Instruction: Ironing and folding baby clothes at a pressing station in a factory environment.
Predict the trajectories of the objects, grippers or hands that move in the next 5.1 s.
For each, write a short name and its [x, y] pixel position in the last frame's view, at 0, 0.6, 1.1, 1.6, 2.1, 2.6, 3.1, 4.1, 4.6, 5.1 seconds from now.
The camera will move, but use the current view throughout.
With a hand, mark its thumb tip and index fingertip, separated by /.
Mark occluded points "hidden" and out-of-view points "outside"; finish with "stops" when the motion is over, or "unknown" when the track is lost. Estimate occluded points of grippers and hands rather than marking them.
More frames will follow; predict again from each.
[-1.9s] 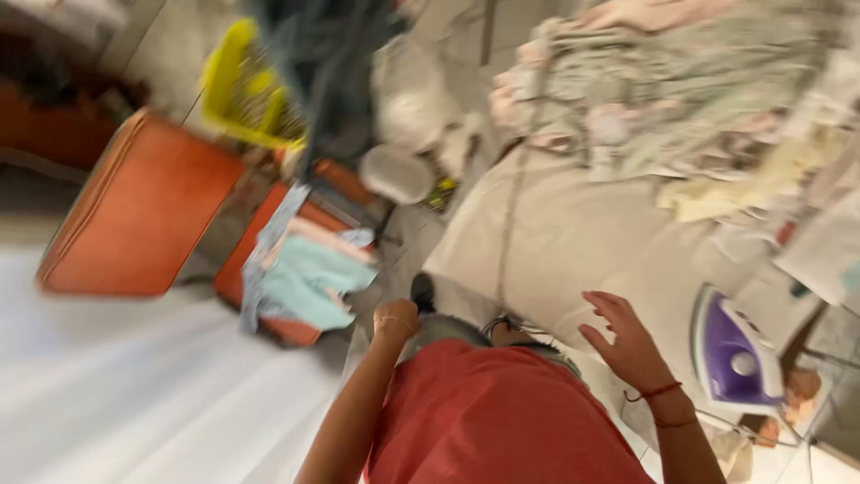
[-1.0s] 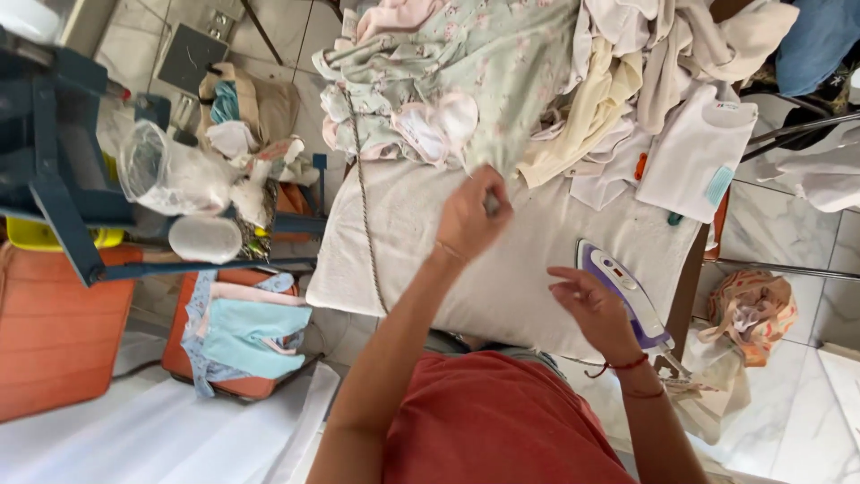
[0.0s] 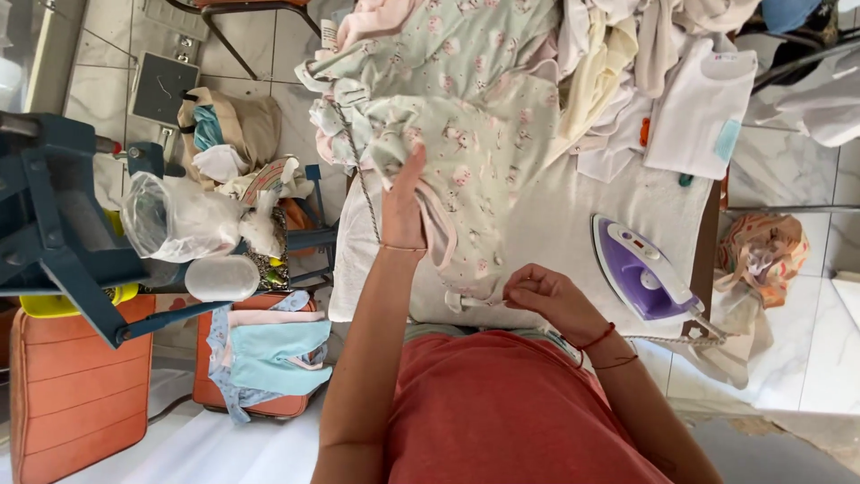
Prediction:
green floral baby onesie with pink trim: [477, 181] [487, 304] [499, 251] [502, 225] [500, 225] [497, 225] [503, 241] [501, 250] [490, 249] [490, 235]
left hand: [421, 146]/[421, 145] [423, 366]/[437, 310] [417, 219]/[408, 182] [434, 285]/[412, 270] [438, 285]/[420, 293] [412, 273]/[410, 285] [416, 296]/[406, 302] [447, 198]/[421, 183] [439, 206]/[417, 200] [436, 183]/[420, 177]
right hand: [511, 293]/[508, 282] [544, 307]/[543, 277] [590, 239]/[600, 224] [571, 276]/[586, 265] [558, 257]/[560, 255] [541, 270]/[551, 252] [562, 292]/[577, 275] [554, 209]/[556, 203] [542, 219]/[540, 211] [556, 185]/[551, 175]

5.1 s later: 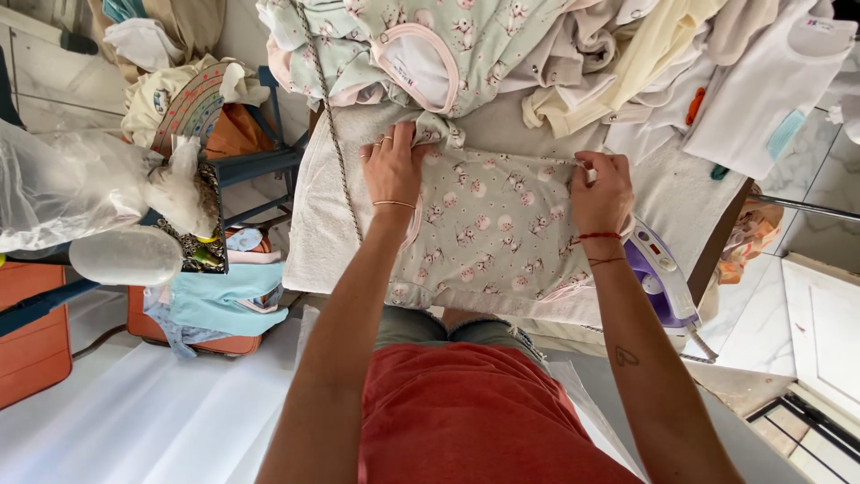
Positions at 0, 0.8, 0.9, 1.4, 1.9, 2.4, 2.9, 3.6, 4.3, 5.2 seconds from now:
green floral baby onesie with pink trim: [490, 222] [502, 219] [506, 222] [492, 228] [468, 241] [456, 247] [462, 220] [451, 246] [470, 252] [483, 228]
purple and white clothes iron: [656, 276] [656, 276] [656, 276] [672, 303] [517, 198] [508, 223] [449, 270] [500, 198] [466, 209] [551, 227]
left hand: [433, 146]/[413, 134] [491, 205]/[491, 158] [490, 214]/[488, 170] [541, 301]/[554, 290] [480, 309]/[485, 305] [395, 296]/[370, 276] [384, 299]/[375, 303] [379, 297]/[371, 303] [382, 298]/[375, 303] [392, 297]/[382, 300]
right hand: [582, 170]/[580, 157] [539, 204]/[557, 173] [621, 233]/[618, 215] [677, 295]/[717, 283] [509, 207]/[515, 169] [500, 240]/[505, 209] [438, 305]/[417, 276] [486, 216]/[496, 177] [454, 231]/[453, 195] [548, 220]/[581, 205]

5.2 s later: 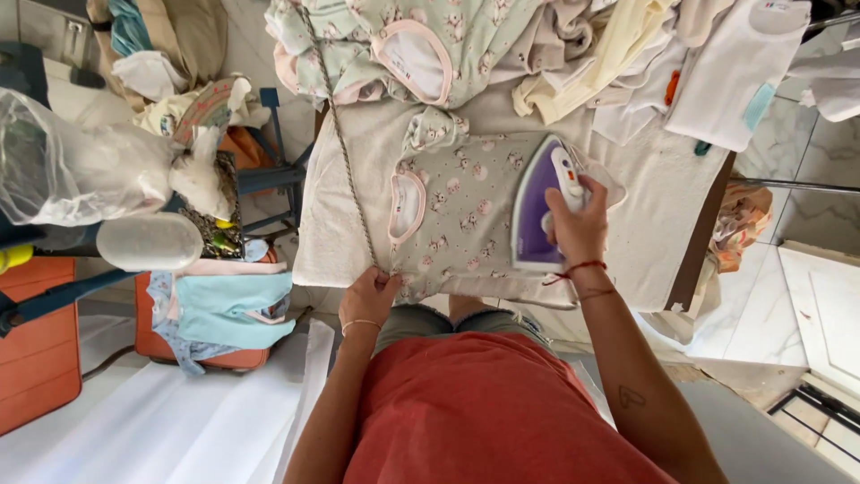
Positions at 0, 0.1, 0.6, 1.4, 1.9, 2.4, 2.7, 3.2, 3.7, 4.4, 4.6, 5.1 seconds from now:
green floral baby onesie with pink trim: [484, 208] [474, 207] [481, 208] [479, 204] [509, 200] [532, 208] [508, 219] [533, 227] [521, 222] [506, 221] stops
purple and white clothes iron: [548, 204] [520, 203] [542, 209] [546, 215] [461, 233] [524, 229] [520, 245] stops
left hand: [401, 280]/[391, 286] [398, 277]/[391, 284] [436, 129]/[406, 123] [424, 111]/[404, 113] [427, 112]/[406, 114] [491, 124]/[492, 101] [609, 167]/[619, 162] [656, 175]/[661, 172] [642, 181]/[645, 182] [620, 198]/[602, 189] [628, 198]/[607, 190] [626, 180]/[621, 176]
right hand: [544, 190]/[574, 175] [510, 189]/[538, 172] [548, 194]/[577, 181] [548, 204]/[576, 178] [465, 233]/[478, 198] [554, 220]/[584, 196] [628, 256]/[633, 245] [621, 269]/[628, 268] [623, 260]/[635, 269] [610, 248]/[605, 248] [615, 248]/[611, 248] [621, 254]/[616, 253]

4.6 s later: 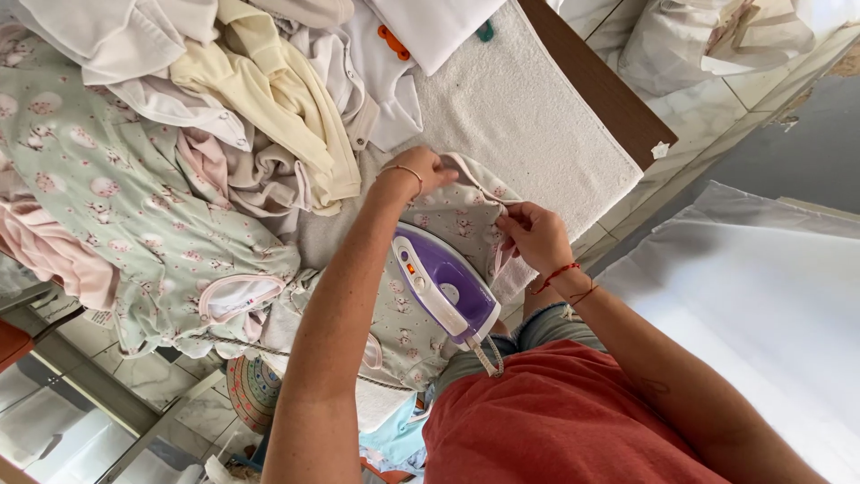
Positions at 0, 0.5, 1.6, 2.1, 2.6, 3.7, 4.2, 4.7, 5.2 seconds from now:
green floral baby onesie with pink trim: [407, 296] [408, 288] [405, 274] [395, 279] [392, 286] [389, 292] [385, 313] [372, 310] [380, 312]
purple and white clothes iron: [443, 285] [443, 285] [472, 267] [460, 269] [432, 236] [427, 236] [388, 255] [462, 232] [530, 199]
left hand: [457, 182]/[442, 187] [450, 153]/[444, 155] [413, 175]/[401, 173] [394, 192]/[389, 190] [363, 177]/[359, 176] [330, 245]/[328, 255] [312, 281]/[304, 282] [311, 345]/[289, 358] [315, 338]/[308, 347]
right hand: [499, 221]/[501, 219] [514, 215]/[511, 216] [443, 301]/[468, 276] [437, 309]/[449, 276] [413, 281]/[420, 261] [411, 276]/[428, 260] [387, 295]/[394, 269] [449, 269]/[462, 236] [526, 230]/[554, 183]

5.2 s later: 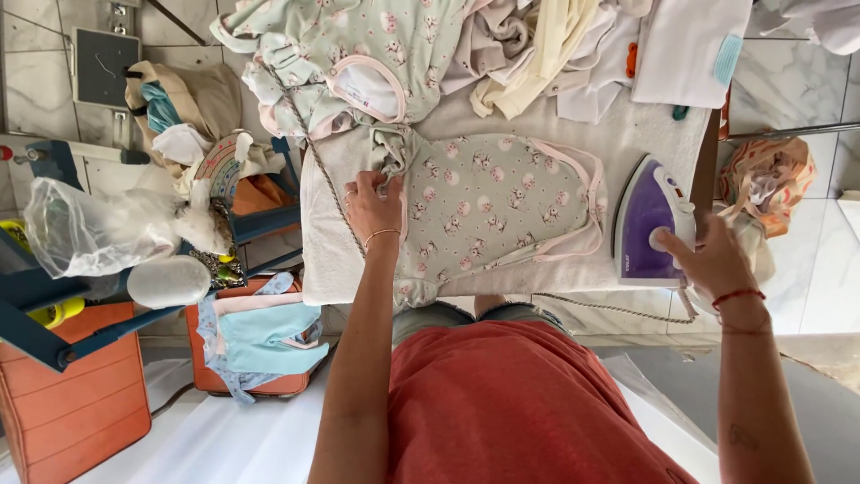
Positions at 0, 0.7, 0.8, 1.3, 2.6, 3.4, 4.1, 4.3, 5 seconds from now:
green floral baby onesie with pink trim: [484, 204] [470, 207] [476, 201] [489, 236] [386, 230] [381, 230] [383, 229] [378, 227] [392, 237]
left hand: [397, 178]/[381, 181] [406, 176]/[386, 177] [412, 171]/[389, 173] [443, 209]/[439, 217] [526, 238]/[517, 227] [445, 216]/[457, 204] [449, 205]/[479, 186] [442, 232]/[483, 196] [541, 227]/[564, 208]
right hand: [659, 234]/[688, 225] [489, 154]/[493, 156] [572, 137]/[576, 137] [565, 252]/[565, 192] [536, 230]/[545, 221] [547, 206]/[560, 208] [565, 213]/[570, 199] [556, 216]/[567, 197] [663, 203]/[691, 193]

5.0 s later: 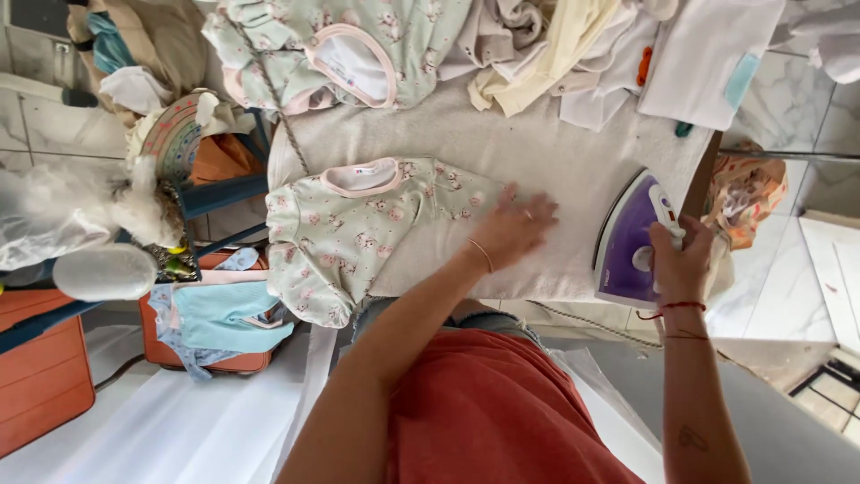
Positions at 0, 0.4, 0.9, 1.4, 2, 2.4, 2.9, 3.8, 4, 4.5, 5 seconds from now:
green floral baby onesie with pink trim: [365, 229] [341, 224] [332, 226] [332, 227] [332, 222] [342, 221] [372, 224] [619, 219] [546, 147] [541, 139] [538, 146]
purple and white clothes iron: [640, 242] [513, 211] [471, 223] [455, 217] [459, 210] [504, 208] [632, 206] [621, 241] stops
left hand: [525, 234]/[552, 217] [426, 164]/[404, 148] [421, 156]/[409, 148] [418, 152]/[410, 145] [419, 152]/[408, 145] [417, 153]/[408, 145] [364, 203]/[351, 184] [445, 323]/[421, 325] [411, 246]/[405, 241] [414, 259]/[400, 229] [405, 251]/[395, 246]
right hand: [654, 226]/[684, 218] [500, 214]/[504, 180] [451, 228]/[460, 191] [436, 204]/[462, 177] [434, 199]/[460, 167] [486, 189]/[512, 165] [628, 185]/[657, 167] [740, 189]/[733, 161] [589, 84]/[587, 58] [418, 258]/[419, 242] [427, 249]/[439, 243]

